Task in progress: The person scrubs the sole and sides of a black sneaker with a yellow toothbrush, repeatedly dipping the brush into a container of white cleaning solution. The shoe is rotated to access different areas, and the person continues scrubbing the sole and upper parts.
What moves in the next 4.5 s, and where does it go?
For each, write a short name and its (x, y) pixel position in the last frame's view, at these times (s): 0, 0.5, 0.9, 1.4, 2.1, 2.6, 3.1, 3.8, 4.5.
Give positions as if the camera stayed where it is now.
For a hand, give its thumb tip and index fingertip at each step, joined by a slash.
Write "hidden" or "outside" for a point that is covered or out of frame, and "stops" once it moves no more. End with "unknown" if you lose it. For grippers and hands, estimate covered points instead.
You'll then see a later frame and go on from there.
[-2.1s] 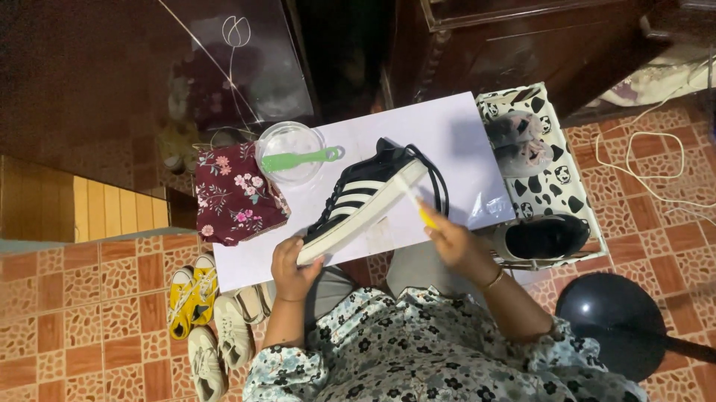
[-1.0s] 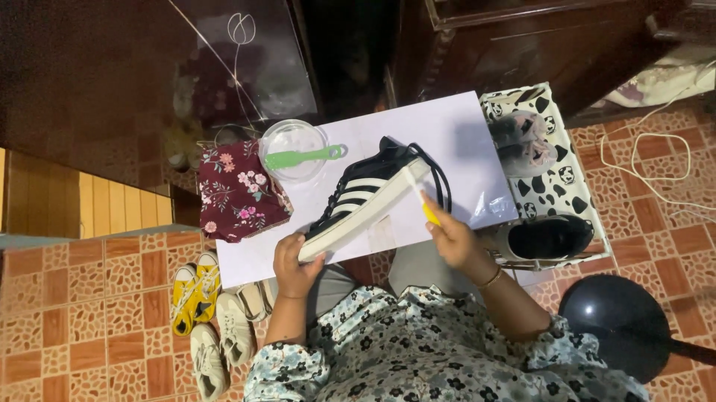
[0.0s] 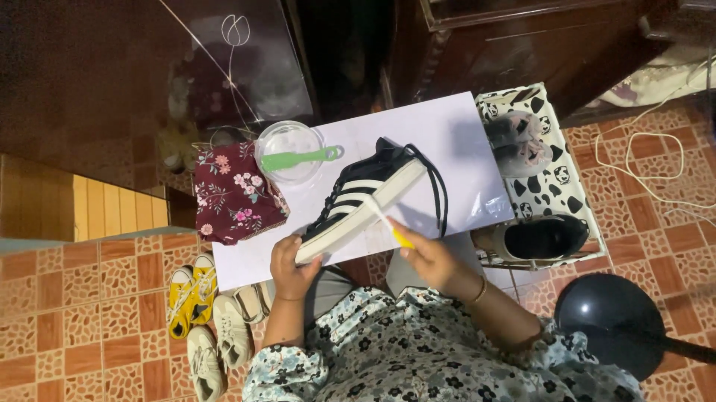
yellow and white toothbrush: (396, 232) (392, 239) (392, 233) (399, 235) (433, 195) (422, 207) (405, 227) (430, 203) (389, 247)
right hand: (417, 231)/(410, 202) (404, 254)/(392, 224) (412, 234)/(404, 205) (411, 248)/(399, 219) (434, 217)/(428, 188) (425, 227)/(418, 199) (416, 246)/(407, 216) (432, 223)/(427, 195) (401, 260)/(392, 229)

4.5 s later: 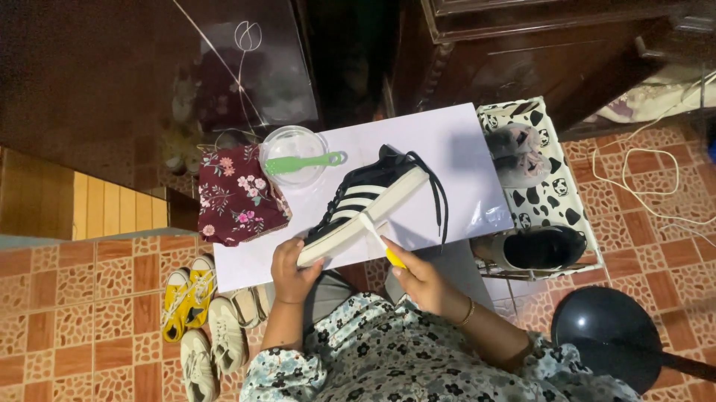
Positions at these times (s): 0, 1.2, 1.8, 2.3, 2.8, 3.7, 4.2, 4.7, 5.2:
black sneaker with white stripes: (367, 203) (366, 202) (364, 203) (366, 202) (362, 207) (363, 195) (415, 201) (382, 224) (353, 245)
yellow and white toothbrush: (389, 251) (372, 251) (334, 276) (384, 239) (435, 204) (451, 208) (488, 249) (463, 278) (449, 260)
left hand: (324, 255)/(303, 241) (330, 253)/(310, 237) (332, 252)/(300, 233) (331, 254)/(298, 231) (400, 221)/(391, 180) (415, 188)/(409, 148) (457, 218)/(459, 170) (416, 255)/(397, 207) (379, 281)/(356, 220)
right hand: (401, 264)/(392, 233) (382, 271)/(370, 242) (343, 289)/(324, 259) (400, 253)/(389, 226) (440, 214)/(431, 193) (457, 218)/(450, 197) (503, 271)/(478, 228) (479, 298)/(450, 256) (463, 285)/(440, 244)

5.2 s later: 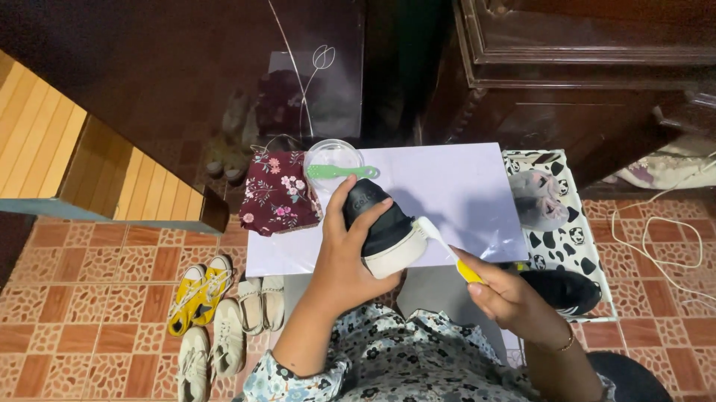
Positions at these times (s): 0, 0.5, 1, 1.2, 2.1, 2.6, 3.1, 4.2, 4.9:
yellow and white toothbrush: (462, 267) (452, 276) (463, 272) (455, 271) (437, 280) (436, 279) (436, 283) (430, 268) (433, 239)
left hand: (399, 266)/(391, 203) (393, 266)/(382, 207) (413, 263)/(389, 212) (404, 268)/(380, 217) (396, 279)/(377, 212) (403, 281)/(383, 214) (400, 282)/(382, 218) (388, 281)/(362, 220) (347, 263)/(316, 223)
right hand: (473, 289)/(455, 252) (463, 294)/(447, 257) (470, 290)/(449, 253) (462, 285)/(441, 264) (444, 297)/(428, 273) (444, 296)/(429, 273) (440, 297)/(428, 271) (434, 282)/(421, 255) (435, 253)/(419, 232)

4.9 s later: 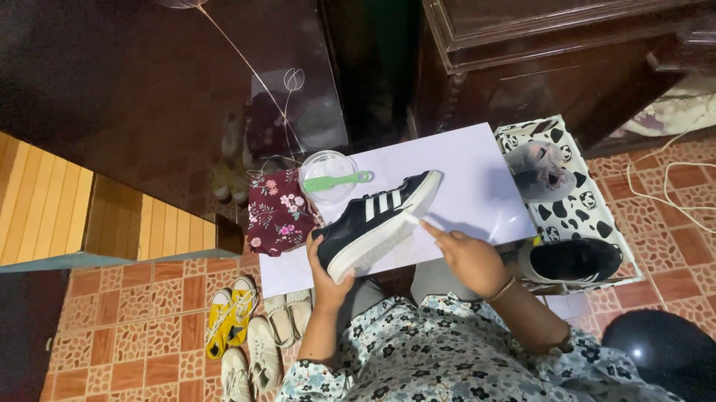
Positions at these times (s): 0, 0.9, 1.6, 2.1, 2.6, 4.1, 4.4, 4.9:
yellow and white toothbrush: (435, 233) (434, 217) (448, 202) (458, 190) (432, 217) (455, 194) (450, 203) (450, 207)
left hand: (356, 270)/(320, 236) (354, 275)/(319, 241) (357, 279)/(321, 242) (352, 277)/(323, 248) (353, 278)/(323, 248) (350, 270)/(323, 241) (344, 278)/(325, 241) (427, 221)/(410, 168)
right hand: (439, 247)/(420, 228) (437, 231)/(425, 213) (452, 215)/(439, 195) (471, 214)/(443, 180) (460, 232)/(422, 199) (455, 208)/(442, 180) (454, 216)/(439, 187) (453, 220)/(440, 194)

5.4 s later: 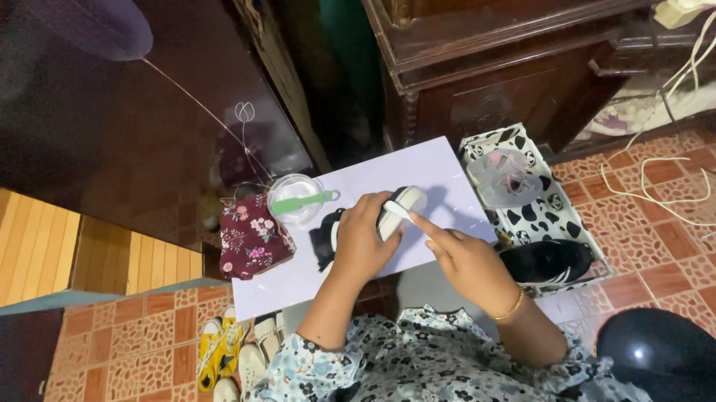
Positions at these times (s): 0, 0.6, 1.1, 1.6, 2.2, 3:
black sneaker with white stripes: (364, 228) (368, 234) (360, 234) (363, 226) (345, 236) (345, 237)
yellow and white toothbrush: (425, 228) (443, 238) (418, 255) (424, 236) (412, 250) (366, 272)
left hand: (398, 235)/(390, 197) (391, 249)/(378, 219) (379, 249)/(363, 221) (379, 242)/(361, 225) (350, 266)/(324, 250) (324, 293)/(314, 270)
right hand: (432, 246)/(416, 219) (452, 260)/(433, 227) (429, 270)/(408, 240) (427, 253)/(410, 225) (418, 268)/(403, 242) (371, 289)/(353, 268)

